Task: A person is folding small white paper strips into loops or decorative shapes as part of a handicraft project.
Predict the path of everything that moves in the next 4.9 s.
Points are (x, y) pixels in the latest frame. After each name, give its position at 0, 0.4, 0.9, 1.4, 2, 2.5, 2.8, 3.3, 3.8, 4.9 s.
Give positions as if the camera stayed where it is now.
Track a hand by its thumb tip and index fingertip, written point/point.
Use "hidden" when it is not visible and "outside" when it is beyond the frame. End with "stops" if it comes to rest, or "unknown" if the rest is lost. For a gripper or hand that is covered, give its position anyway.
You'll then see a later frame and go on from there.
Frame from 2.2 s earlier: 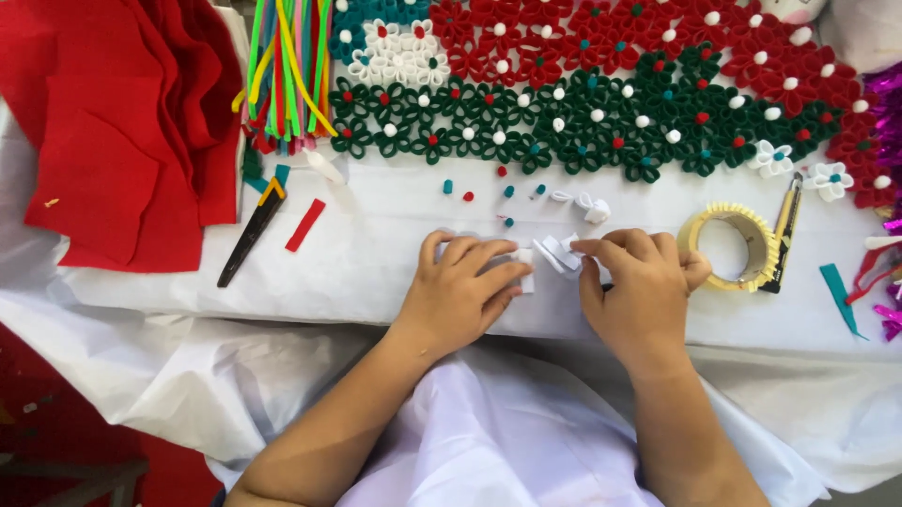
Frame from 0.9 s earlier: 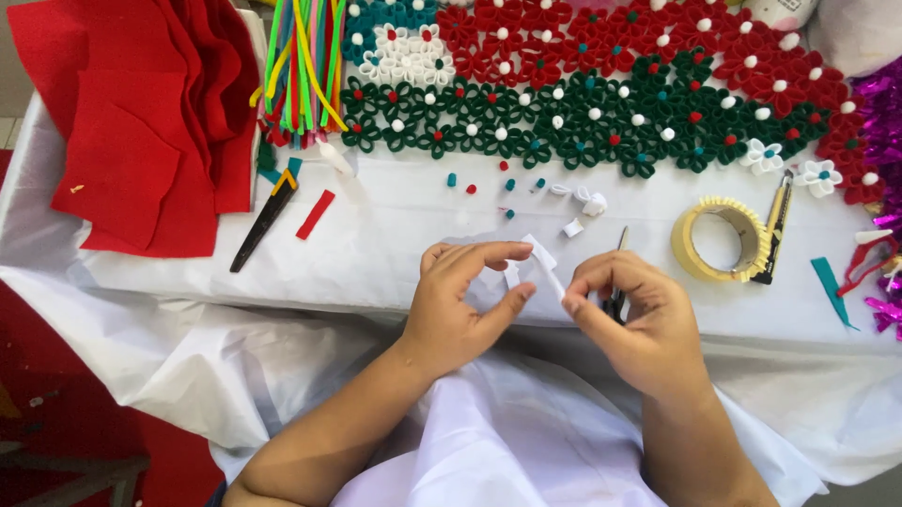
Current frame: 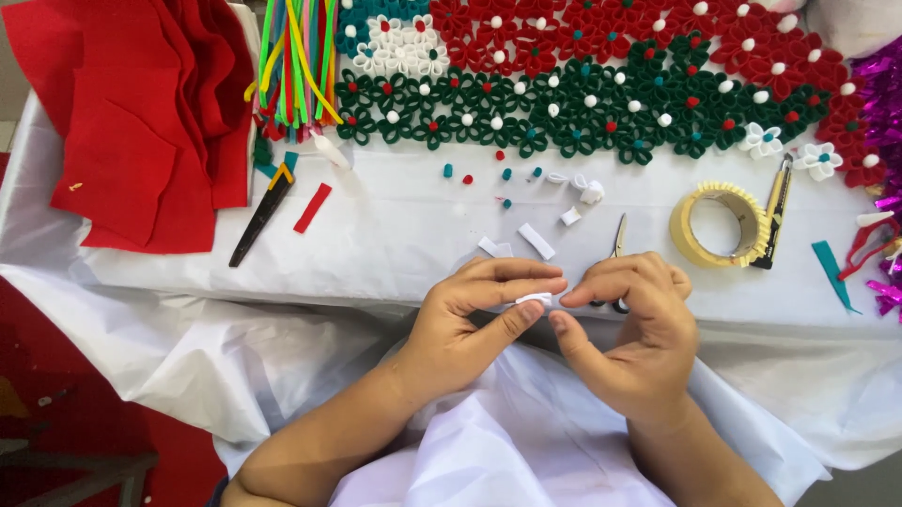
small white strip: (534, 299) (531, 302) (525, 298) (539, 298) (452, 244) (436, 242) (436, 244) (493, 260) (537, 302) (523, 299)
left hand: (538, 305)/(557, 283) (539, 309)/(556, 291) (529, 300)/(551, 287) (545, 309)/(551, 282) (456, 253)/(451, 251) (439, 249)/(435, 246) (439, 249)/(436, 246) (498, 266)/(492, 263) (545, 312)/(530, 314) (533, 309)/(527, 298)
right hand: (550, 310)/(569, 302) (550, 294)/(570, 304) (542, 301)/(553, 296) (553, 301)/(562, 310) (792, 212)/(783, 202) (759, 198)/(756, 216) (763, 200)/(760, 208) (663, 273)/(661, 280) (576, 308)/(575, 315) (568, 313)/(565, 290)

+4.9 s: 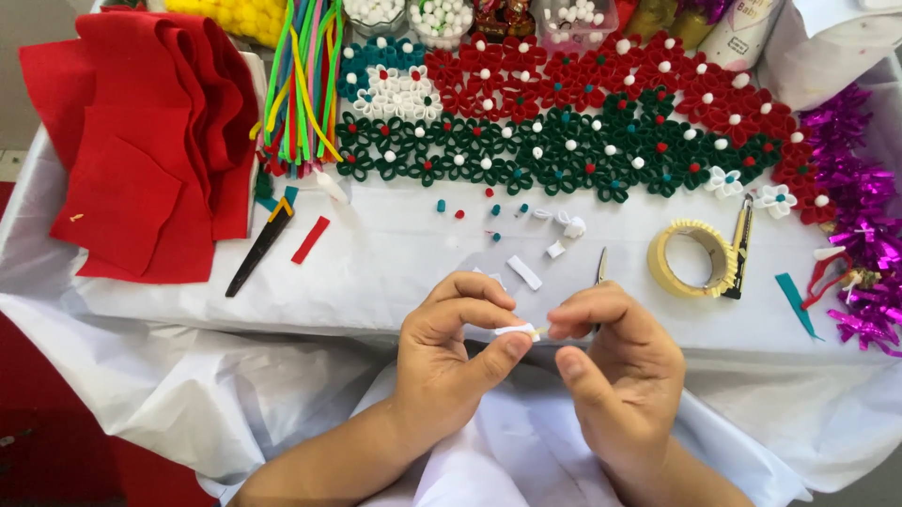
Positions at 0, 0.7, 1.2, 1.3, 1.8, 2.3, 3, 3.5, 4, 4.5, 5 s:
small white strip: (516, 331) (534, 348) (530, 361) (529, 361) (540, 364) hidden hidden (522, 335) (503, 343) (560, 256) (560, 253)
tiny piece of tape: (543, 331) (553, 355) (541, 364) hidden hidden hidden hidden hidden hidden hidden hidden
left hand: (525, 341)/(519, 330) (542, 358)/(538, 330) (534, 365)/(525, 362) (533, 364)/(525, 359) (533, 362)/(534, 382) (519, 347)/(533, 361) (501, 341)/(527, 333) (501, 330)/(505, 331) (506, 335)/(496, 334) (490, 315)/(485, 277) (501, 287)/(498, 281)
right hand: (558, 345)/(555, 323) (545, 352)/(566, 360) (535, 364)/(553, 362) (536, 360)/(548, 359) (539, 353)/(550, 362) (548, 351)/(541, 351) (557, 340)/(553, 344) (535, 344)/(545, 333) (522, 339)/(522, 341) (577, 261)/(578, 260) (531, 293)/(535, 286)

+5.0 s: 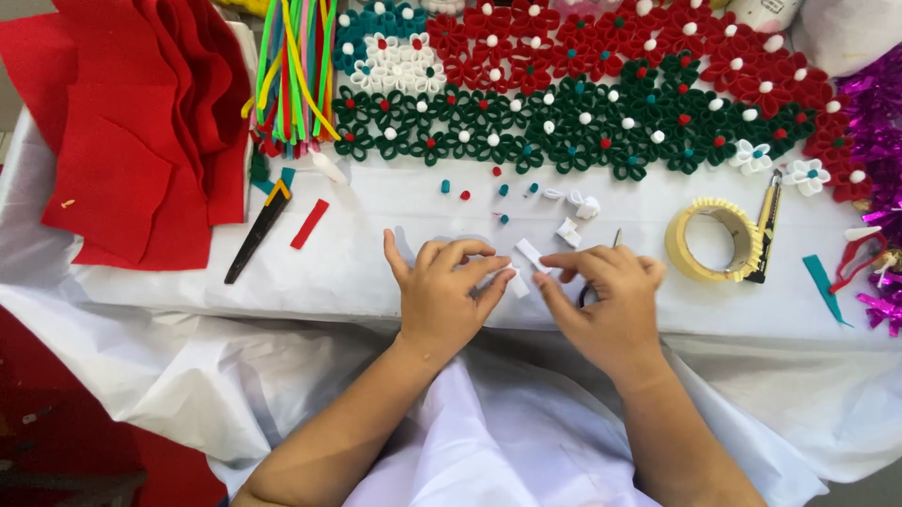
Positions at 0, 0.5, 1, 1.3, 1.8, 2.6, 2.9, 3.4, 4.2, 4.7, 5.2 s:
small white strip: (517, 283) (535, 257) (543, 311) (559, 344) (559, 351) (547, 320) (553, 302) (551, 295) (567, 324) (540, 376) (542, 380)
tiny piece of tape: hidden hidden hidden hidden hidden hidden hidden hidden (600, 335) (563, 349) (561, 351)
left hand: (506, 270)/(502, 264) (486, 265)/(488, 237) (536, 306)/(541, 272) (541, 321)/(542, 307) (537, 321)/(543, 315) (514, 309)/(512, 307) (513, 308)/(511, 303) (512, 306)/(510, 302) (541, 325)/(540, 325) (547, 344)/(543, 343) (548, 348)/(544, 345)
right hand: (537, 277)/(541, 269) (547, 267)/(549, 269) (544, 300)/(545, 305) (552, 308)/(563, 320) (546, 318)/(560, 328) (778, 217)/(776, 214) (759, 223)/(774, 200) (760, 217)/(777, 187) (618, 327)/(652, 267) (573, 342)/(616, 286) (570, 348)/(611, 283)

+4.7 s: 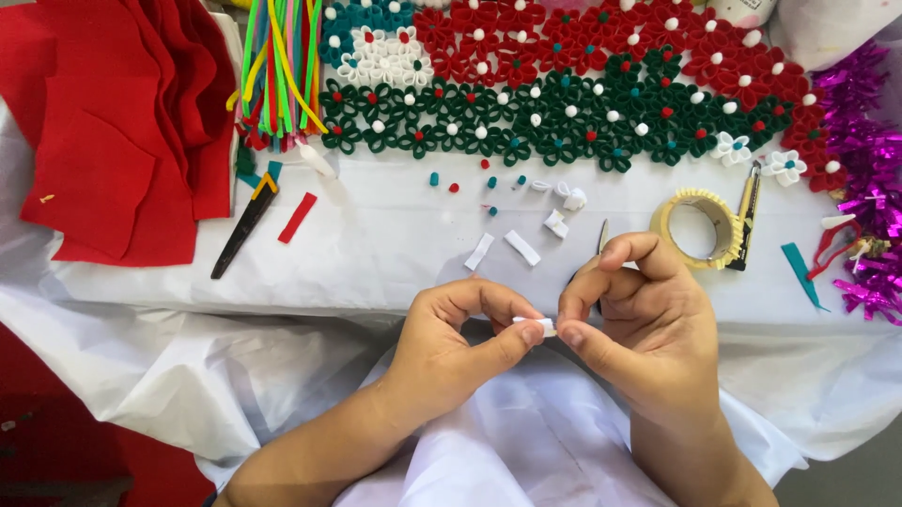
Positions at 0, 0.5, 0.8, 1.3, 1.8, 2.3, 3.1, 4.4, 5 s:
small white strip: (534, 325) (535, 327) (533, 327) (530, 323) (531, 324) (541, 349) (535, 363) (526, 351) (614, 232)
left hand: (539, 329)/(534, 328) (540, 332)/(536, 330) (542, 333)/(535, 330) (532, 328)/(525, 327) (539, 341)/(535, 320) (540, 352)/(529, 348) (532, 355)/(528, 355) (517, 353)/(518, 340) (492, 282)/(479, 262)
right hand: (564, 326)/(605, 269) (561, 331)/(601, 267) (551, 334)/(597, 269) (563, 335)/(602, 280) (551, 335)/(618, 307) (549, 353)/(616, 328) (550, 354)/(599, 333) (532, 355)/(538, 336) (617, 237)/(627, 248)

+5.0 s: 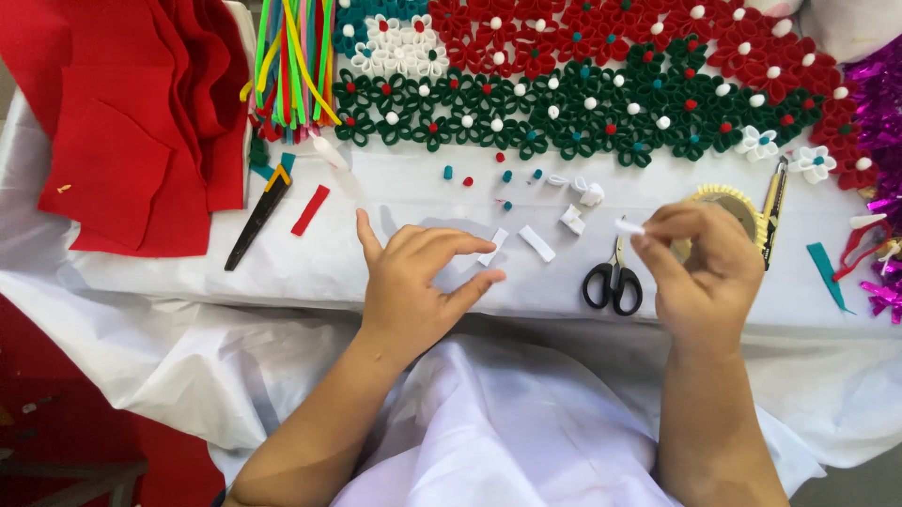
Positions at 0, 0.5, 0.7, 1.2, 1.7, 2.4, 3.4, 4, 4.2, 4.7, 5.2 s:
small white strip: (630, 227) (601, 209) stops
small white strip: (493, 246) (495, 251) (495, 248) (527, 269) (544, 309) (538, 340) (561, 392) (557, 391) (556, 389) (550, 383) (525, 351)
left hand: (503, 277)/(490, 256) (480, 258)/(479, 251) (478, 256)/(478, 252) (509, 275)/(504, 269) (532, 320)/(533, 297) (532, 338)/(538, 312) (539, 371)/(523, 319) (536, 372)/(543, 362) (536, 372)/(544, 362) (548, 378)/(538, 314) (529, 341)/(515, 276)
right hand: (633, 232)/(643, 243) (617, 213)/(626, 194) (581, 232)/(592, 214) (522, 286)/(528, 257) (539, 318)/(552, 294) (565, 347)/(565, 350) (564, 372)/(576, 376) (554, 370)/(568, 359) (552, 366)/(558, 341) (559, 359)/(559, 354) (563, 361)/(563, 314)

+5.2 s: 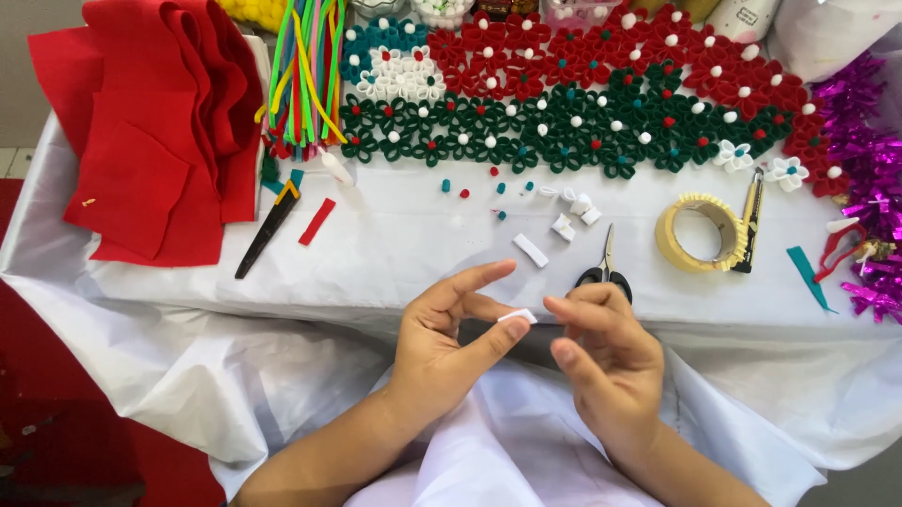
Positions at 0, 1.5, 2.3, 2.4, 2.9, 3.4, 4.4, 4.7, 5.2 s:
small white strip: (517, 317) (534, 358) (519, 331) (520, 332) (521, 331) (521, 331) (493, 317) (499, 317) (499, 307)
left hand: (524, 325)/(510, 266) (539, 367)/(532, 330) (516, 333)/(504, 289) (514, 331)/(503, 291) (524, 335)/(506, 295) (526, 335)/(502, 301) (494, 320)/(468, 307) (498, 320)/(474, 311) (497, 310)/(473, 302)
right hand: (557, 346)/(556, 302) (617, 385)/(532, 352) (593, 432)/(539, 334) (578, 432)/(528, 328) (569, 435)/(527, 359) (513, 414)/(509, 362) (776, 213)/(803, 192) (740, 204)/(758, 178) (730, 203)/(747, 173)

